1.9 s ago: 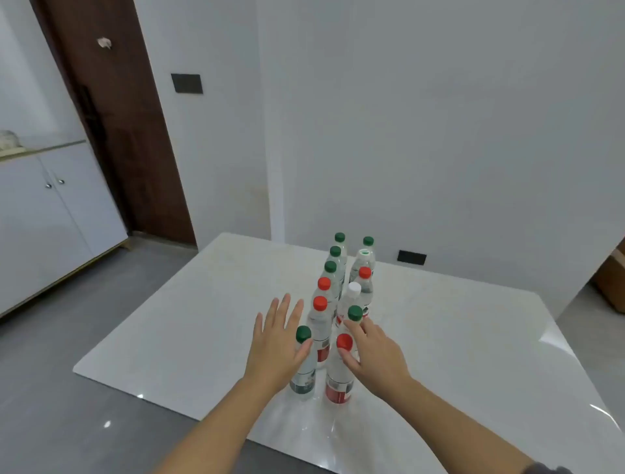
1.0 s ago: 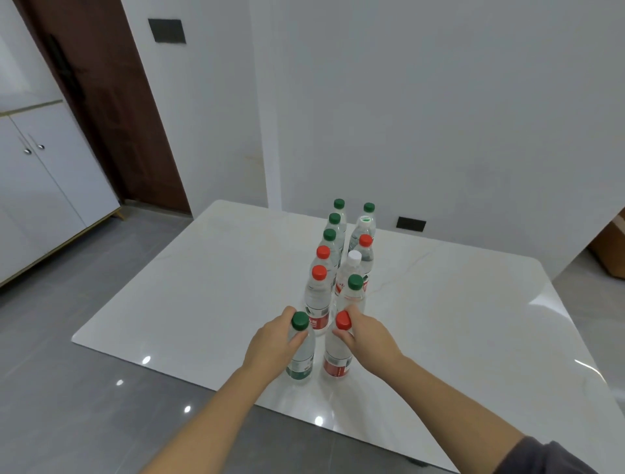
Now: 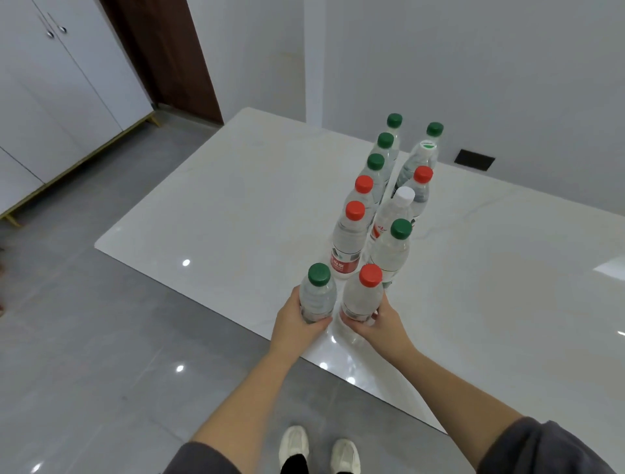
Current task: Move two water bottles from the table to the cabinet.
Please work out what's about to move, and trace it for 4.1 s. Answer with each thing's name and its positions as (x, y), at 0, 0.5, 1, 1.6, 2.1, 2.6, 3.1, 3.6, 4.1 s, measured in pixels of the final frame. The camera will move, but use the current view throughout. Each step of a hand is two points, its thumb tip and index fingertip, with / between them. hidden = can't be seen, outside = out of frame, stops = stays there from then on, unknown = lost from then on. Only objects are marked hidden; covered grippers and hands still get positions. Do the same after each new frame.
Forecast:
green-capped water bottle: (317, 295) (231, 245) outside outside outside outside outside outside outside
red-capped water bottle: (362, 295) (308, 248) (77, 143) outside outside outside outside outside outside
left hand: (333, 319)/(316, 290) (265, 275)/(237, 245) (56, 230)/outside outside outside outside outside outside outside
right hand: (342, 319)/(359, 285) (293, 286)/(305, 243) (87, 200)/(92, 151) outside outside outside outside outside outside

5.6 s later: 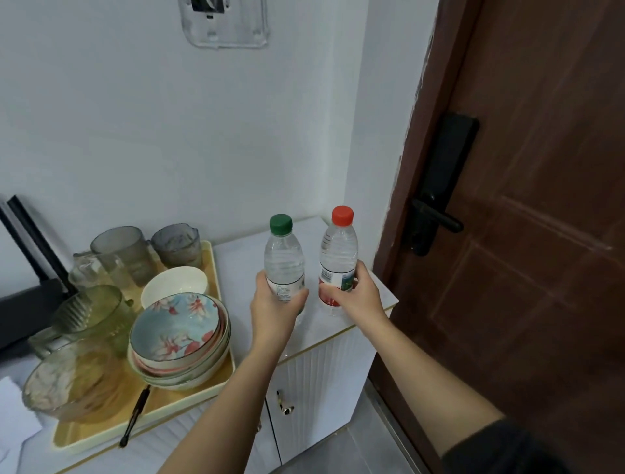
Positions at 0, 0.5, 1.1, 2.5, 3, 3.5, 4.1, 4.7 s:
green-capped water bottle: (284, 262) (287, 249) (289, 199) (291, 192) (291, 192) hidden hidden hidden
red-capped water bottle: (338, 258) (328, 244) (319, 198) (313, 188) (313, 188) hidden hidden hidden
left hand: (304, 291)/(280, 273) (305, 280)/(281, 267) (302, 227)/(284, 223) (354, 312)/(323, 273) outside/(345, 460) outside unknown
right hand: (319, 287)/(338, 263) (322, 281)/(338, 259) (313, 226)/(326, 221) (376, 305)/(392, 270) outside outside unknown

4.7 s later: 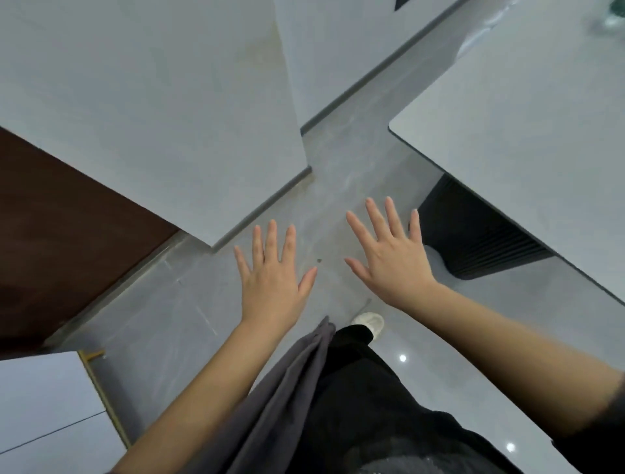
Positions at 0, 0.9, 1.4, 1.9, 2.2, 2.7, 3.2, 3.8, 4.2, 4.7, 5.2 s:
left hand: (314, 265)/(287, 225) outside outside outside outside outside outside outside outside outside outside
right hand: (344, 255)/(351, 210) outside outside outside outside outside outside outside outside outside outside

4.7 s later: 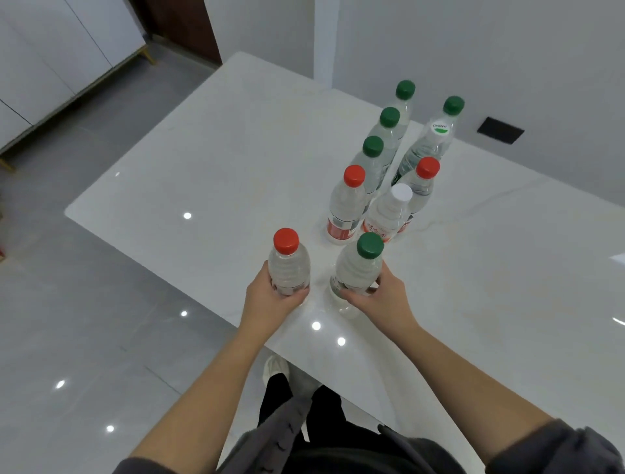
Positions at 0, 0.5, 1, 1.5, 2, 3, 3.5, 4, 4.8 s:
red-capped water bottle: (288, 265) (115, 183) outside outside outside outside outside outside outside
green-capped water bottle: (358, 268) (241, 168) outside outside outside outside outside outside outside
left hand: (311, 288)/(290, 263) (177, 236)/(125, 207) outside outside outside outside outside outside outside
right hand: (337, 288)/(355, 256) (217, 221)/(233, 169) outside outside outside outside outside outside outside

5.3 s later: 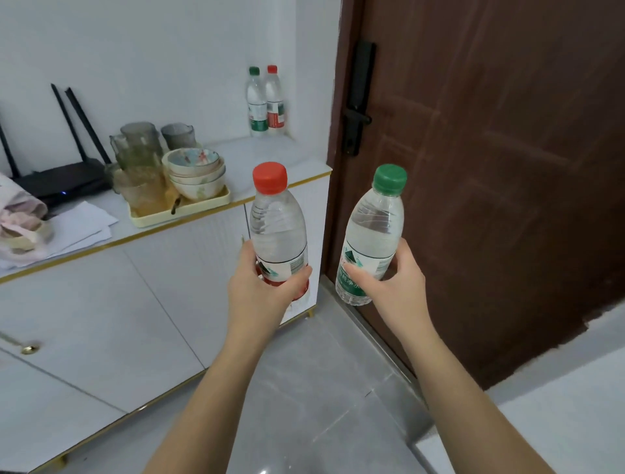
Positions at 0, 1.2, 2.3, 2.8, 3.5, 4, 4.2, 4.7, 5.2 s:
red-capped water bottle: (278, 233) (270, 157) (268, 151) (267, 149) (256, 129) stops
green-capped water bottle: (371, 237) (314, 118) (301, 119) (296, 118) (284, 106) (283, 105) (284, 103) (284, 103) hidden
left hand: (312, 270)/(281, 243) (289, 151)/(275, 140) (290, 148)/(273, 137) (285, 154)/(269, 147) (274, 136)/(261, 134) (276, 137)/(258, 134) (278, 143)/(253, 135) (293, 190)/(267, 187) (302, 257)/(273, 271)
right hand: (347, 267)/(370, 235) (305, 145)/(314, 133) (298, 154)/(305, 141) (296, 153)/(302, 141) (286, 140)/(292, 134) (285, 139)/(290, 132) (289, 146)/(296, 131) (293, 185)/(282, 170) (298, 240)/(272, 234)

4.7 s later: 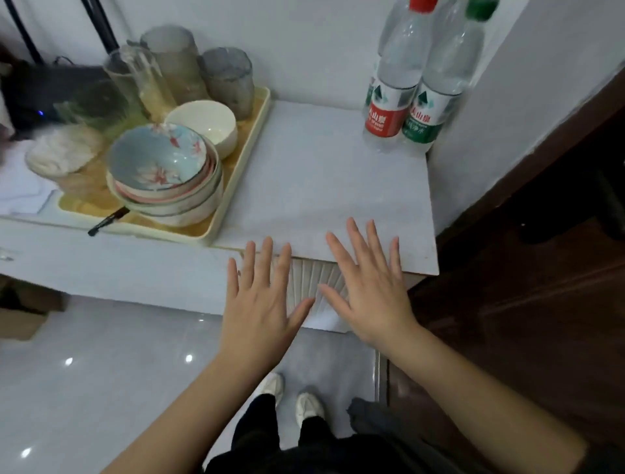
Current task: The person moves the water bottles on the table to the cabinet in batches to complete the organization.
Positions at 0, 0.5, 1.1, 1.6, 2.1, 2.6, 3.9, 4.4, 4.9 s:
left hand: (311, 292)/(283, 249) (231, 429)/(184, 406) outside outside outside outside unknown
right hand: (320, 282)/(330, 232) (250, 391)/(230, 339) outside outside outside unknown

